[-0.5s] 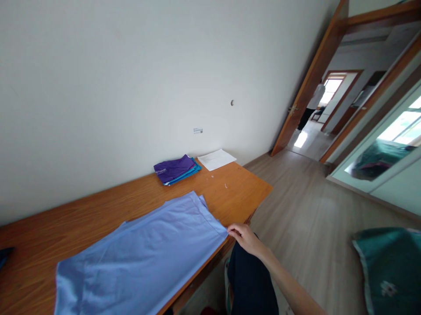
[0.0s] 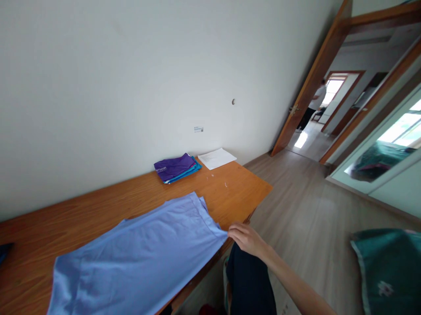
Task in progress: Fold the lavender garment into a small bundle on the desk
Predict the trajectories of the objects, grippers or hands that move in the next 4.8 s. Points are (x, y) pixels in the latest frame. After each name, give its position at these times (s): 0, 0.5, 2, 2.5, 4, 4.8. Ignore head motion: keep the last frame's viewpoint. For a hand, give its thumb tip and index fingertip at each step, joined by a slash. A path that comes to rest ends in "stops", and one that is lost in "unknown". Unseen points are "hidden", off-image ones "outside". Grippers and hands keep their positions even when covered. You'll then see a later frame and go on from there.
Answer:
lavender garment: (136, 259) (142, 270) (153, 248) stops
right hand: (231, 236)/(226, 240) (231, 236)/(230, 237) (201, 201)/(202, 195) (200, 203)/(198, 204) (202, 206)/(196, 198) (200, 204)/(199, 201)

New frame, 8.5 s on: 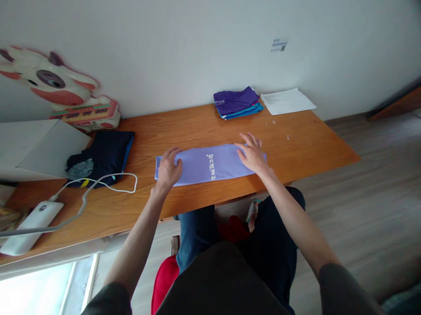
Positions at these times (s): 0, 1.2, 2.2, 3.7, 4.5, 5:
lavender garment: (211, 164) (210, 165) (211, 181) (202, 191) (183, 179) (211, 173)
left hand: (179, 161)/(183, 149) (185, 167)/(177, 154) (167, 217)/(170, 218) (157, 209)/(154, 206) (125, 176)/(132, 164) (201, 177)/(214, 175)
right hand: (237, 151)/(232, 145) (242, 158)/(244, 144) (201, 183)/(202, 167) (221, 230)/(212, 227) (229, 175)/(225, 165) (225, 165)/(224, 158)

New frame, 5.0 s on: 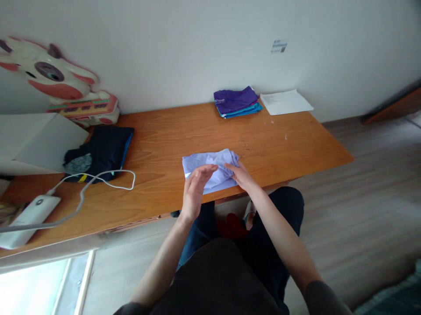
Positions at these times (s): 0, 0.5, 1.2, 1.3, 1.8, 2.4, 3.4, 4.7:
left hand: (202, 173)/(214, 172) (234, 214)/(232, 214) (209, 206)/(210, 214) (211, 207)/(211, 214) (213, 208)/(211, 215) (212, 208)/(209, 216) (204, 204)/(206, 211) (214, 165)/(210, 153)
right hand: (224, 163)/(224, 156) (221, 163)/(225, 139) (233, 176)/(224, 157) (234, 173)/(225, 155) (239, 176)/(231, 157) (240, 177)/(234, 159) (240, 177)/(236, 159) (218, 162)/(216, 150)

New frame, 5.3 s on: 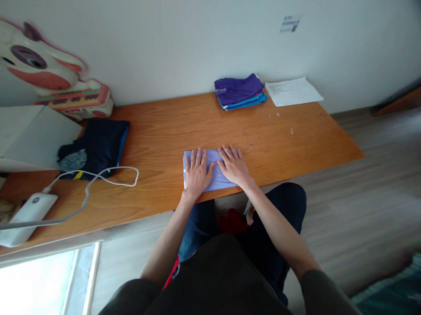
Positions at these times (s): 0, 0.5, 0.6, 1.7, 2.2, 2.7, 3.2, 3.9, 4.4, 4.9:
left hand: (214, 166)/(207, 151) (177, 159)/(179, 149) (169, 160)/(172, 151) (190, 173)/(185, 155) (192, 172)/(189, 156) (191, 172)/(191, 158) (189, 172)/(186, 158) (191, 173)/(192, 158) unknown

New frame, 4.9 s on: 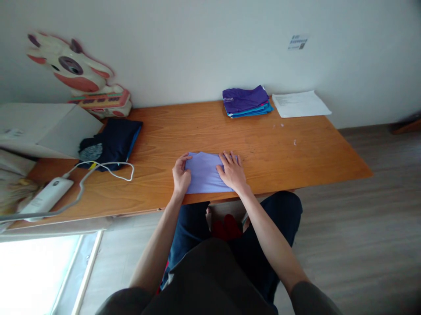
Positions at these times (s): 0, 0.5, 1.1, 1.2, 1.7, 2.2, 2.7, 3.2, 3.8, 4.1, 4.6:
lavender garment: (209, 172) (209, 172) (215, 173) (213, 173) (212, 172) (214, 177) (222, 191) (240, 180) (244, 162) (242, 158) (242, 157)
left hand: (190, 174)/(192, 159) (191, 173)/(192, 158) (212, 168)/(203, 153) (214, 169)/(204, 153) (215, 170)/(205, 153) (218, 177)/(213, 157) (225, 190)/(230, 167) (241, 177)/(242, 158) (242, 154)/(238, 141) (226, 140)/(227, 138) (220, 139)/(213, 149)
right hand: (218, 166)/(220, 154) (218, 166)/(220, 153) (234, 173)/(242, 172) (226, 175)/(236, 170) (230, 165)/(240, 152) (249, 178)/(240, 177) (245, 205)/(235, 200) (245, 187)/(250, 179) (256, 167)/(257, 160) (261, 161)/(273, 139) (259, 161)/(255, 148)

